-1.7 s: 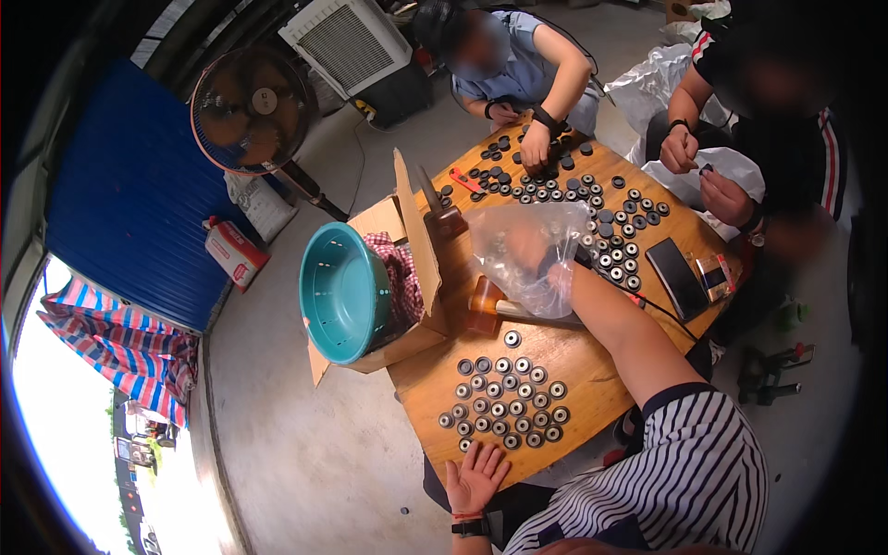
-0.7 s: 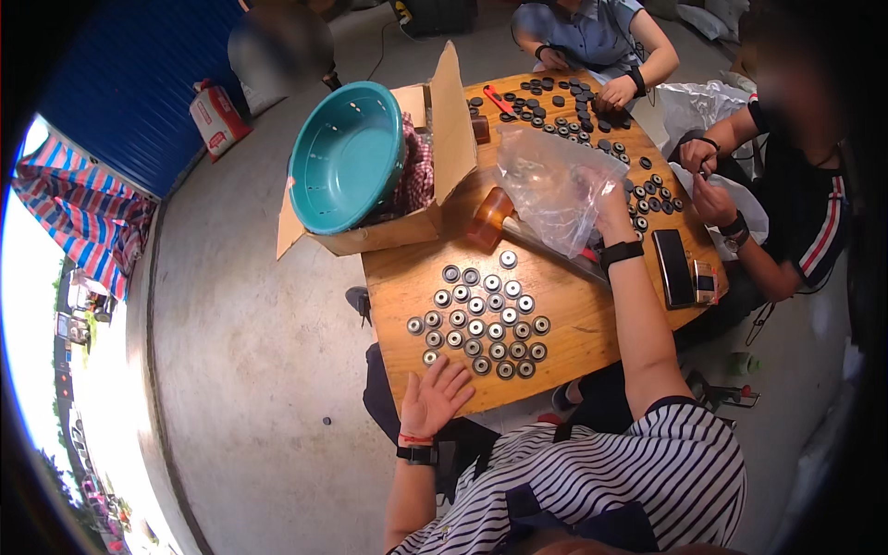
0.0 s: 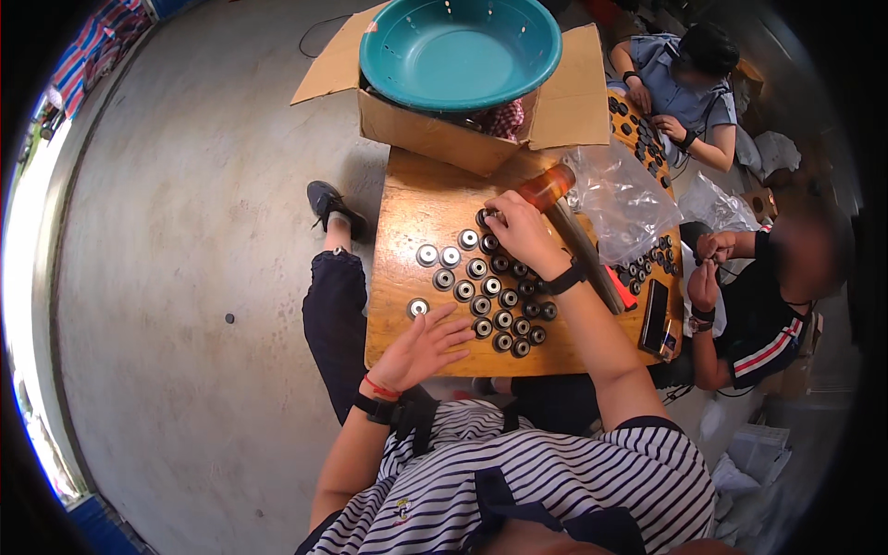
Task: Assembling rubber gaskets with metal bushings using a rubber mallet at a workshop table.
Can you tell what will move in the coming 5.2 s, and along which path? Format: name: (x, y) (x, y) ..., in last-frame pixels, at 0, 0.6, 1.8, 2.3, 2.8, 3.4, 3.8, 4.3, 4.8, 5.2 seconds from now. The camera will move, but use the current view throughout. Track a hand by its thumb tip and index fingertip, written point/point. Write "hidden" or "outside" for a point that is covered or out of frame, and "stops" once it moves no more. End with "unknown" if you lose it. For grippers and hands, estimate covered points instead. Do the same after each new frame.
left hand: (417, 313)/(456, 306) (423, 314)/(460, 307) (274, 310)/(299, 278) (333, 258)/(350, 258) (444, 296)/(445, 294) (454, 288)/(456, 290) (398, 239)/(402, 236) (364, 315)/(357, 288) (444, 331)/(429, 306) (424, 324)/(414, 301)
right hand: (490, 219)/(490, 207) (490, 221)/(489, 217) (481, 279)/(488, 208) (466, 282)/(475, 205) (461, 287)/(485, 211) (463, 291)/(476, 211) (453, 279)/(472, 210) (429, 270)/(428, 238) (511, 267)/(513, 248) (501, 238)/(507, 228)

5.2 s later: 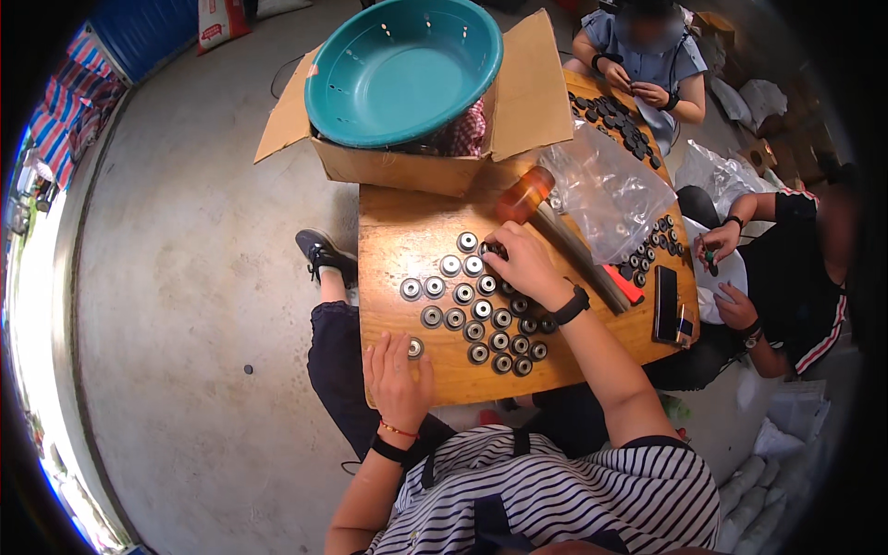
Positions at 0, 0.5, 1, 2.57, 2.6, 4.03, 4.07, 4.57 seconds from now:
orange rubber mallet: (545, 222) (538, 213) (527, 307) (488, 371) (488, 372) (493, 387) (464, 390) (586, 341)
black gasket with metal bushing: (413, 347) (391, 328) stops
left hand: (422, 358)/(407, 338) (418, 356)/(402, 339) (412, 385)/(379, 360) (431, 405)/(400, 371) (429, 404)/(392, 371) (418, 406)/(372, 379) (419, 405)/(374, 378) (481, 376)/(477, 355)
right hand: (488, 258)/(494, 246) (505, 234)/(515, 216) (518, 347)/(507, 330) (480, 407)/(480, 392) (473, 408)/(476, 391) (467, 429)/(471, 393) (459, 422)/(470, 393) (573, 375)/(554, 379)

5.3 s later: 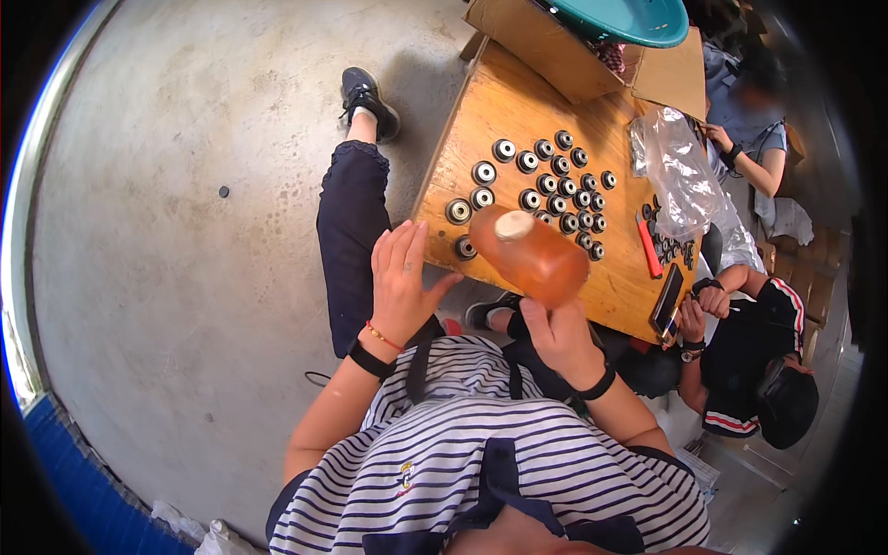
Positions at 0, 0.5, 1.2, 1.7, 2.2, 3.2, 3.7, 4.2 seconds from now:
orange rubber mallet: (538, 277) (605, 282) (565, 294) (591, 280) (545, 291) (583, 301) (555, 289) (555, 287)
left hand: (454, 276)/(430, 225) (507, 243)/(510, 212) (449, 278)/(424, 225) (500, 247)/(501, 207) (481, 290)/(491, 251) (507, 163)/(505, 139) (488, 281)/(496, 234) (479, 287)/(479, 237)
right hand: (516, 296)/(527, 276) (606, 299)/(583, 297) (527, 313)/(530, 283) (588, 299)/(565, 297) (549, 312)/(541, 309) (581, 319)/(565, 318) (556, 313)/(547, 306) (551, 309)/(540, 305)

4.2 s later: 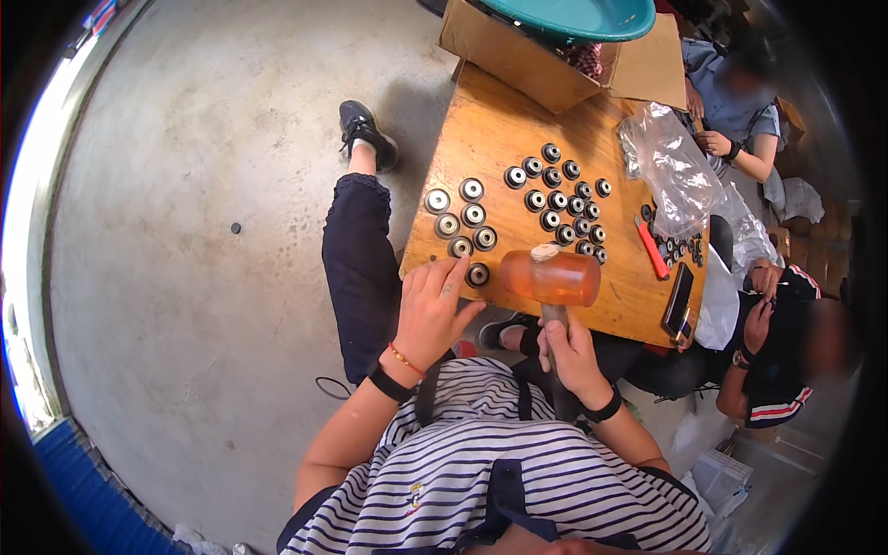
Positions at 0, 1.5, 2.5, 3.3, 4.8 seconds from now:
orange rubber mallet: (552, 300) (630, 235) stops
left hand: (475, 307)/(469, 258) (427, 226)/(432, 196) (451, 249)/(456, 222) (468, 246)/(467, 225) (496, 221)/(490, 176)
right hand: (548, 322)/(539, 320) (468, 250)/(478, 233) (449, 207)/(445, 183) (556, 216)/(544, 215) (498, 310)/(494, 299)

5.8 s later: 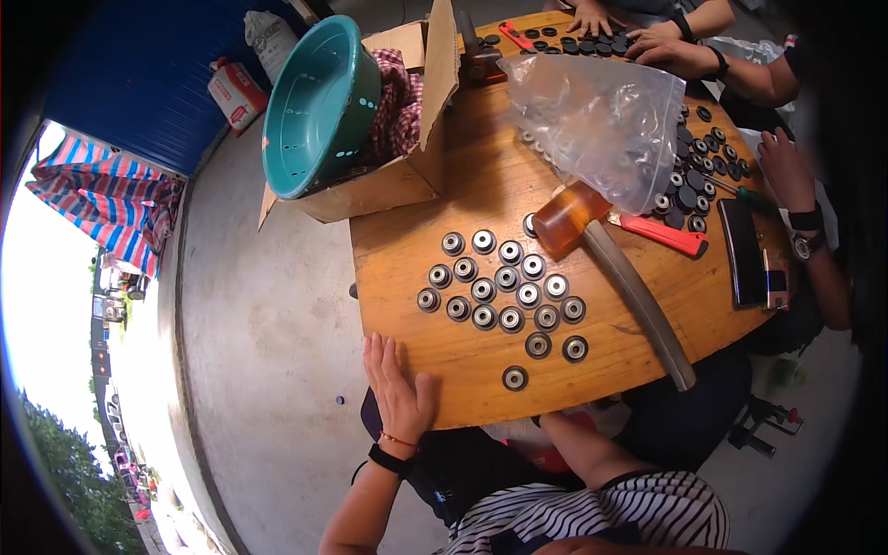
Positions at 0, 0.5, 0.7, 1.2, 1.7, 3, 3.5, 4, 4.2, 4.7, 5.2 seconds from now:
orange rubber mallet: (599, 247) (599, 247) (599, 247) (610, 229) (714, 325) (674, 381) (481, 412) (464, 405) (452, 389) (498, 358) (505, 403)
black gasket with metal bushing: hidden (440, 387) (411, 383) (399, 371) stops
black gasket with metal bushing: hidden hidden hidden hidden hidden hidden (415, 410) (415, 410) (415, 410) (390, 405) (351, 405)
black gasket with metal bushing: hidden hidden hidden hidden hidden hidden hidden hidden (477, 353) (477, 353) (435, 400)
left hand: (422, 372)/(389, 341) (380, 366)/(363, 339) (389, 363)/(385, 341) (468, 383)/(459, 365) (603, 387)/(579, 323) (486, 395)/(472, 377) (453, 417)/(395, 393) (455, 419)/(379, 402) (450, 415)/(384, 397) (436, 399)/(421, 376) (465, 436)/(437, 406)
right hand: (484, 398)/(485, 386) (435, 394)/(438, 374) (423, 381)/(431, 348) (633, 289)/(638, 251) (670, 409)/(682, 353) (621, 458)/(642, 384) (497, 460)/(493, 404) (495, 445)/(473, 397) (461, 451)/(451, 385) (495, 425)/(507, 356) (512, 461)/(521, 396)

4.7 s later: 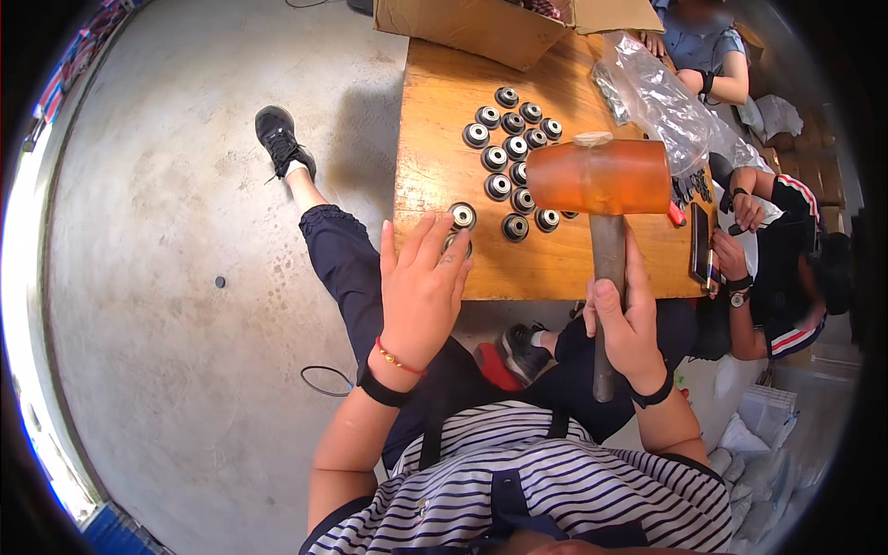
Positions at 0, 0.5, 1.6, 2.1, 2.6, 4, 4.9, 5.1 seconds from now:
orange rubber mallet: (605, 219) (605, 263) (649, 270) (536, 288) (622, 285) (603, 287) (668, 296) (665, 297)
black gasket with metal bushing: (461, 216) (461, 216) (461, 216) (461, 216) (461, 216) (457, 187) (605, 199) (605, 199)
black gasket with metal bushing: (455, 244) (452, 216) stops
black gasket with metal bushing: (515, 226) (474, 263) (480, 233) stops
black gasket with metal bushing: hidden hidden (535, 217) hidden hidden (475, 227) (618, 216) (618, 216)
black gasket with metal bushing: hidden hidden hidden hidden hidden (456, 248) (581, 231) (581, 231)
left hand: (466, 263)/(462, 229) (487, 317)/(482, 268) (544, 263)/(546, 229) (464, 309)/(431, 261) (529, 241)/(525, 202) (486, 259)/(470, 184) (593, 201)/(581, 144) (564, 206)/(551, 153)
right hand: (593, 285)/(610, 222) (599, 328)/(618, 260) (637, 317)/(642, 271) (549, 342)/(562, 282) (610, 333)/(623, 284) (588, 338)/(594, 291) (643, 336)/(647, 299) (640, 338)/(644, 299)

